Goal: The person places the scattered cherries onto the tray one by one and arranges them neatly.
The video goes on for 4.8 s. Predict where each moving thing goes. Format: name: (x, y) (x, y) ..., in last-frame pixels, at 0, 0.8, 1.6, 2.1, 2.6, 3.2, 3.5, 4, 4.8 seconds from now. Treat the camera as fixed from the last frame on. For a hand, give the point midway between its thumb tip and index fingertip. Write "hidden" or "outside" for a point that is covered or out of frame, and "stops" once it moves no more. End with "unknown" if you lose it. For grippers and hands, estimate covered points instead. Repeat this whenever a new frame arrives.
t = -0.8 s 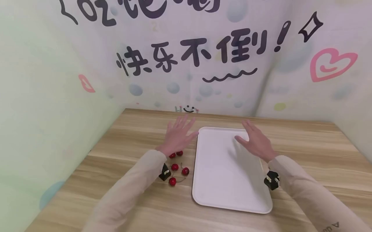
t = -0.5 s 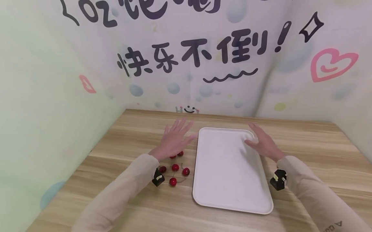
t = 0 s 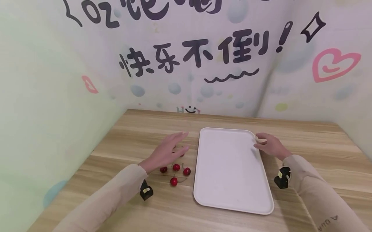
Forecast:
red cherry with stem: (187, 171) (187, 171) (187, 171) (188, 171) (188, 170) (191, 168) (187, 166) (187, 163) (199, 160)
left hand: (188, 140) (186, 160) (185, 169) (185, 170) (185, 168) (186, 165) (185, 163) (186, 160) (198, 153)

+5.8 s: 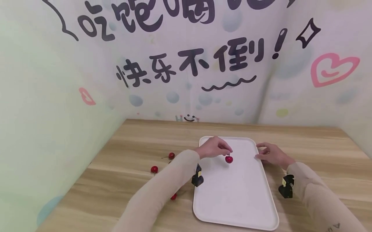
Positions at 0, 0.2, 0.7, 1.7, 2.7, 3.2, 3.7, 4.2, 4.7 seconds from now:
red cherry with stem: (229, 159) (234, 160) (241, 159) (246, 159) (248, 161) (246, 162) stops
left hand: (230, 152) (236, 154) (243, 153) (245, 150) (247, 151) (247, 151) (245, 151) (246, 152) (243, 148)

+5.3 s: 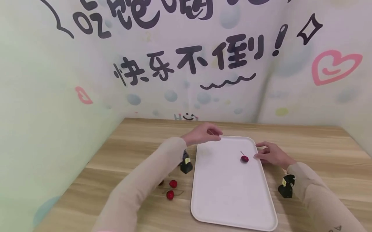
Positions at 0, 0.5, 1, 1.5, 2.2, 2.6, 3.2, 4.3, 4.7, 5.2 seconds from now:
red cherry with stem: (179, 163) (179, 163) (179, 163) (179, 163) hidden hidden (178, 165) (181, 165) (197, 165) (214, 164)
left hand: (220, 138) (197, 152) (185, 156) (185, 159) (186, 160) (186, 159) (184, 162) (188, 157) (200, 155) (218, 155)

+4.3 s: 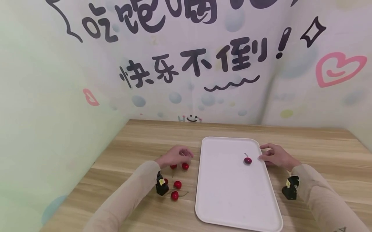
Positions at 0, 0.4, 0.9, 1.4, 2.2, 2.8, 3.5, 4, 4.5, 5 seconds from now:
red cherry with stem: (185, 166) (201, 166) (218, 165) (232, 160) (239, 162) stops
left hand: (192, 158) (204, 156) (222, 156) (235, 149) (239, 153) (238, 153) (238, 153) (237, 150) (220, 140) (191, 148)

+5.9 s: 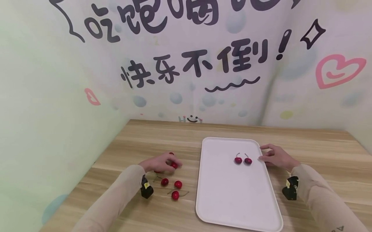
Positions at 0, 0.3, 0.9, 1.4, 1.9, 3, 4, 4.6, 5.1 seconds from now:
red cherry with stem: (174, 166) (174, 166) (173, 168) (171, 169) (172, 168) (171, 170) (174, 163) (207, 160) (224, 156)
left hand: (178, 168) (176, 169) (177, 172) (176, 173) (177, 174) (178, 168) (180, 156) (209, 152) (227, 148)

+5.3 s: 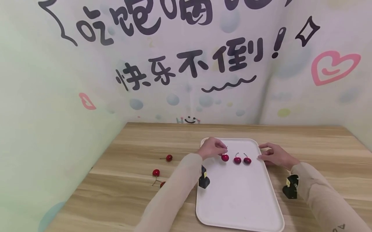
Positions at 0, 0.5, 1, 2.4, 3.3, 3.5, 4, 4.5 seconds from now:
left hand: (226, 150) (228, 153) (229, 154) (227, 152) (188, 148) (177, 151) (167, 152) (166, 158)

